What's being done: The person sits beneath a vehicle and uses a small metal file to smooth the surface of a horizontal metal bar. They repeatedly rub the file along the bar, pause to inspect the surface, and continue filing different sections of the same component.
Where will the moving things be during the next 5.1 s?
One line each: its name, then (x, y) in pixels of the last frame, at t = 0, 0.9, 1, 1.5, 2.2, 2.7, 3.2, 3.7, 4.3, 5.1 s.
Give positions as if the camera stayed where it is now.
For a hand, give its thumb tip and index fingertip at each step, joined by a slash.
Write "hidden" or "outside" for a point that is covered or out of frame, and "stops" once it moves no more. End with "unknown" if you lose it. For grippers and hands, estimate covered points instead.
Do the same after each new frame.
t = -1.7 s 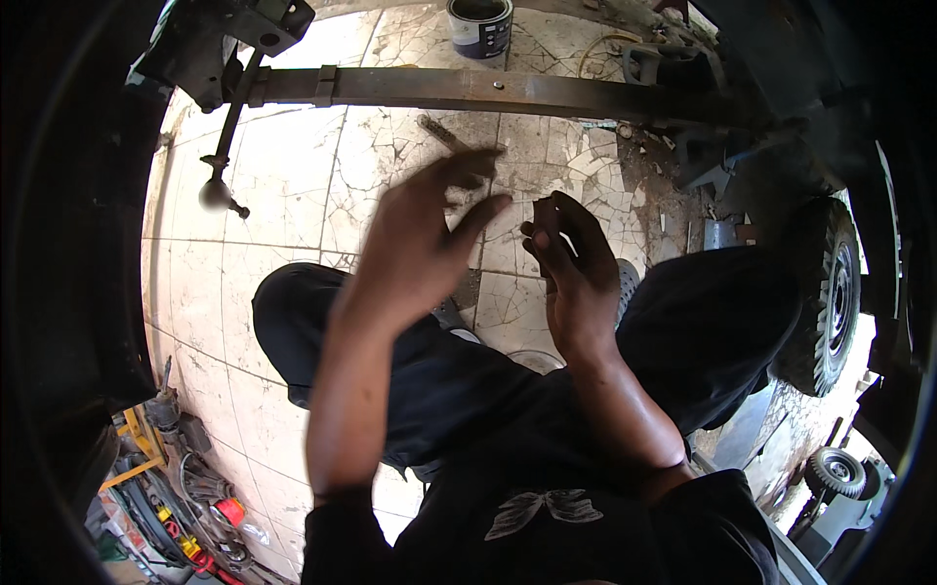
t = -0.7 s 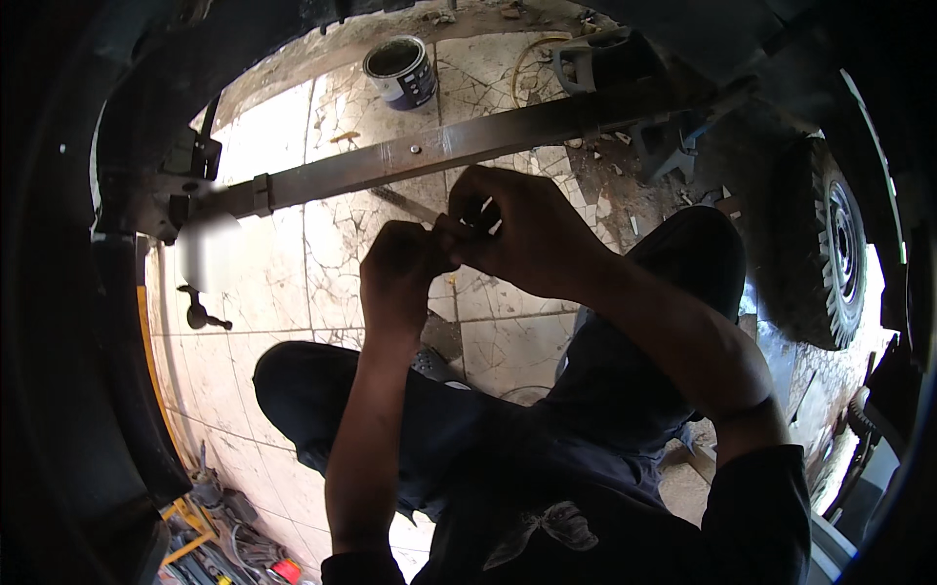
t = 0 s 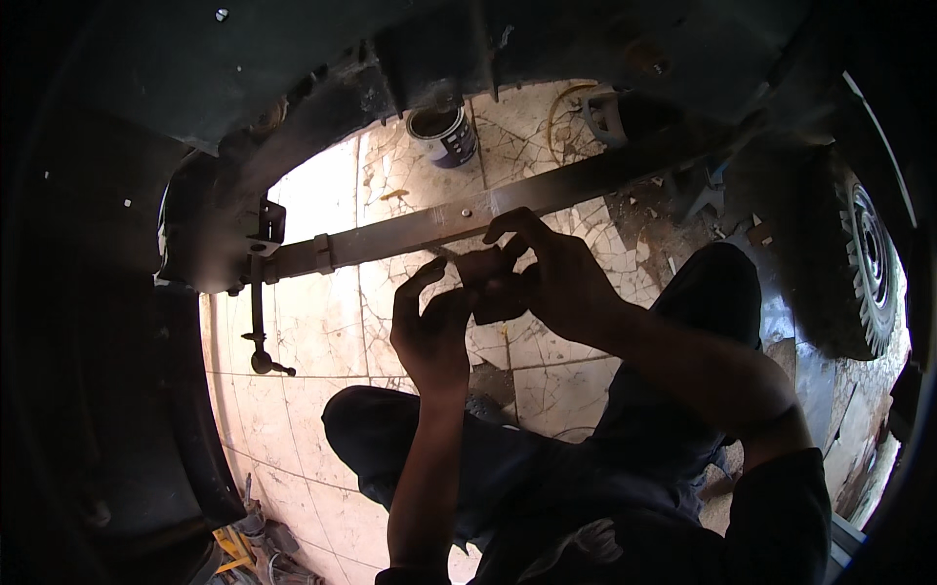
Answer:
small folded piece of brown sandpaper: (490, 284) (500, 280) (505, 279) (505, 299) (537, 319) (504, 245) (521, 194) (531, 192) (525, 209) (535, 184)
left hand: (468, 293)/(444, 268) (492, 295)/(485, 271) (492, 296)/(488, 276) (483, 301)/(487, 290) (530, 319)/(531, 312) (494, 235)/(492, 225) (513, 204)/(509, 172) (549, 218)/(514, 174) (538, 243)/(519, 198) (547, 201)/(522, 166)
right hand: (489, 282)/(495, 234) (520, 283)/(512, 265) (522, 279)/(515, 266) (514, 290)/(504, 281) (549, 325)/(541, 305) (522, 264)/(523, 215) (559, 233)/(572, 168) (577, 230)/(584, 164) (580, 274)/(583, 208) (565, 281)/(563, 216)

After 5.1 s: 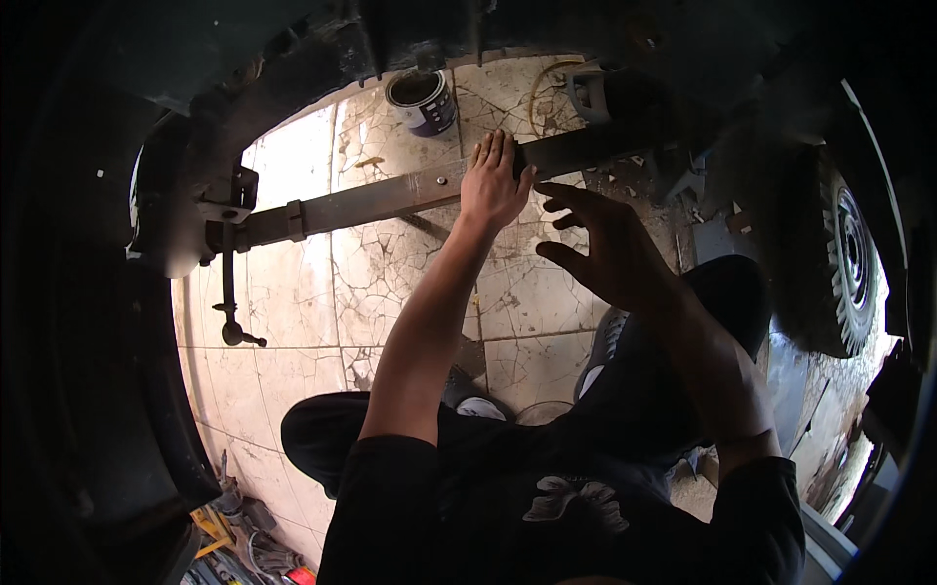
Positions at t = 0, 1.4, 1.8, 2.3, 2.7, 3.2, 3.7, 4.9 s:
small folded piece of brown sandpaper: (515, 155) (505, 165) (498, 170) (501, 170) (502, 163) (505, 163) stops
left hand: (527, 173)/(504, 136) (491, 204)/(498, 151) (484, 217)/(493, 163) (488, 218)/(496, 163) (492, 199)/(495, 147) (496, 202)/(496, 147) (499, 195)/(497, 146) (507, 204)/(499, 157)
right hand: (542, 252)/(544, 187) (578, 324)/(574, 260) (609, 315)/(604, 256) (598, 313)/(586, 251) (598, 309)/(587, 249) (602, 281)/(596, 221) (607, 287)/(596, 225) (594, 293)/(583, 236)

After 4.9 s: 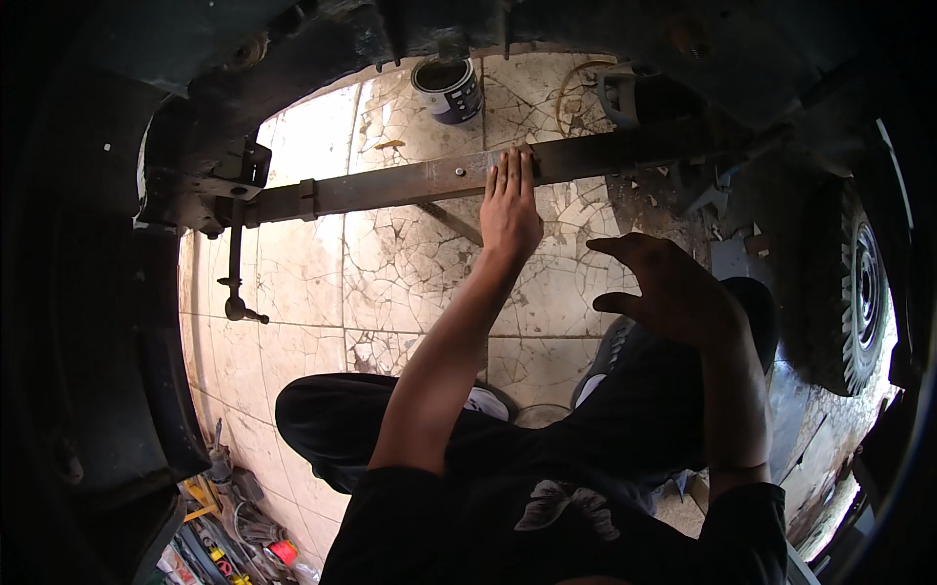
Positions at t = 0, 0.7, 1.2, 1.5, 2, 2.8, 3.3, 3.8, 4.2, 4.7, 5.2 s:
small folded piece of brown sandpaper: (530, 162) (532, 169) (528, 171) (526, 157) (523, 158) (501, 172) (495, 170) stops
left hand: (523, 201)/(519, 152) (526, 215)/(523, 165) (530, 216)/(520, 162) (535, 199)/(521, 145) (526, 194)/(514, 137) (490, 221)/(499, 171) (495, 223)/(491, 167) (496, 218)/(490, 162) (491, 218)/(484, 162) stops
right hand: (602, 305)/(597, 244) (608, 323)/(599, 262) (593, 358)/(579, 295) (590, 359)/(573, 291) (592, 344)/(572, 266) (600, 331)/(579, 257) (626, 322)/(605, 268) (624, 327)/(610, 263) (611, 321)/(602, 258) (618, 321)/(606, 257) (606, 330)/(592, 267)

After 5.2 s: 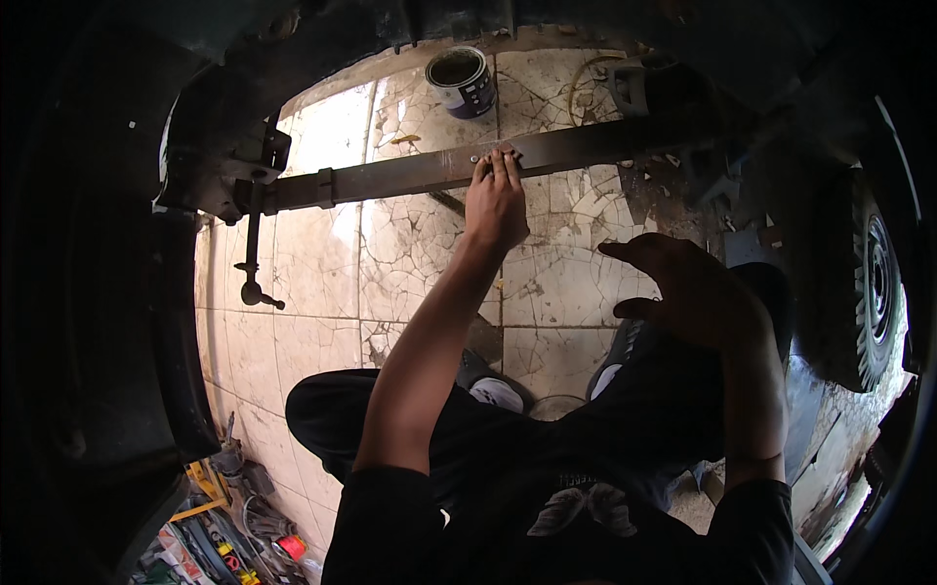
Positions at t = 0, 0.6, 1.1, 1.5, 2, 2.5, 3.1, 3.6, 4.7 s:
small folded piece of brown sandpaper: (511, 155) (507, 153) (515, 150) (511, 205) (516, 301) (512, 193) (522, 160) hidden hidden
left hand: (507, 205)/(504, 148) (509, 199)/(507, 152) (513, 161)/(515, 152) (516, 206)/(514, 199) (506, 297)/(509, 282) (484, 209)/(489, 198) (453, 224)/(462, 219) (459, 230)/(462, 225) (462, 227)/(451, 217)
right hand: (625, 307)/(610, 244) (645, 306)/(629, 241) (643, 306)/(627, 245) (616, 289)/(596, 226) (524, 293)/(506, 259) (519, 185)/(508, 178) (494, 205)/(502, 144) (495, 195)/(500, 127) (495, 223)/(498, 152)

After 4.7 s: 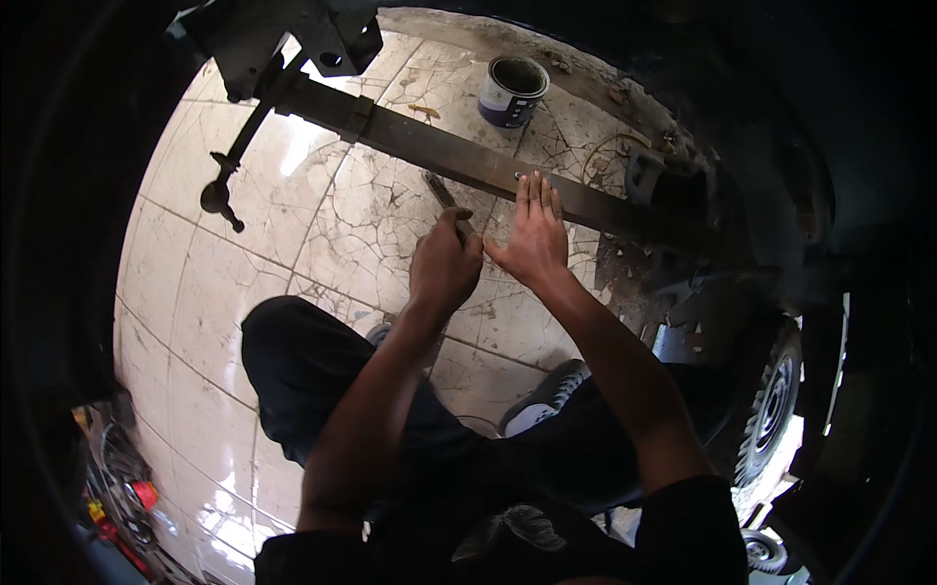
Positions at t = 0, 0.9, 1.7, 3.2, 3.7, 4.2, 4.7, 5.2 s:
left hand: (475, 233)/(462, 216) (510, 230)/(500, 222) (489, 227)/(479, 221) unknown
right hand: (490, 239)/(530, 178) (503, 221)/(533, 159) (503, 217)/(535, 156) (502, 239)/(528, 172) (534, 251)/(553, 188) (546, 258)/(571, 197) (549, 255)/(576, 192) (555, 268)/(585, 204)

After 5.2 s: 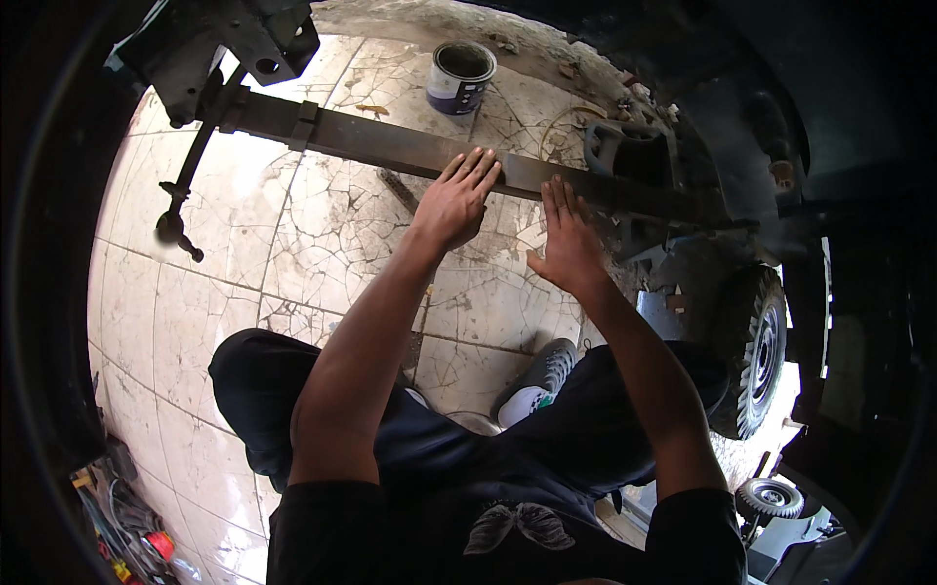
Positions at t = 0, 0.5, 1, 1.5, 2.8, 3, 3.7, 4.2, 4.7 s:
left hand: (480, 201)/(499, 161) (492, 214)/(511, 174) (510, 222)/(527, 181) (492, 218)/(524, 183) (444, 182)/(456, 147) (427, 164)/(429, 134) (417, 169)/(423, 142) (418, 169)/(426, 140) (426, 174)/(430, 137)
right hand: (529, 249)/(551, 180) (534, 243)/(564, 179) (537, 238)/(569, 173) (524, 232)/(565, 172) (488, 239)/(519, 172) (476, 211)/(506, 146) (474, 226)/(490, 157) (471, 221)/(491, 150) (457, 202)/(492, 137)

